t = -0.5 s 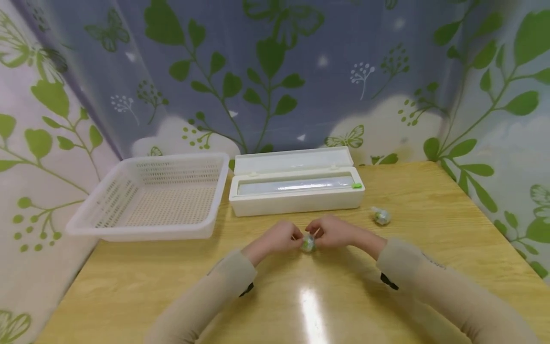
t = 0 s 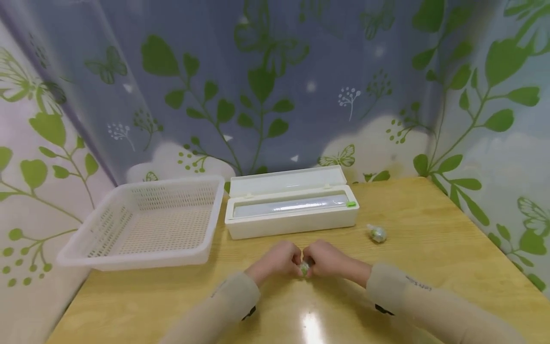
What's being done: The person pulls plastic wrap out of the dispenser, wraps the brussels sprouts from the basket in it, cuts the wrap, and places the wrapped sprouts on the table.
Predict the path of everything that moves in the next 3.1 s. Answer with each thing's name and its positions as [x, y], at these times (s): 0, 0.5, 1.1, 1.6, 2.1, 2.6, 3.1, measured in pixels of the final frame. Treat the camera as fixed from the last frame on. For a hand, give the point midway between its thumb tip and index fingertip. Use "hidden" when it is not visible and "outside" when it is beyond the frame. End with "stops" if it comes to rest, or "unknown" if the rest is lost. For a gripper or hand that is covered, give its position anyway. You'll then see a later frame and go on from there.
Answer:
plastic-wrapped brussels sprout: [303, 269] [305, 269] [302, 266] [306, 259] [307, 250] [359, 222] [386, 216]
left hand: [298, 265] [299, 264] [298, 265] [296, 267] [291, 253] [265, 247] [262, 250]
right hand: [307, 265] [304, 264] [306, 262] [306, 253] [306, 246] [352, 218] [379, 214]

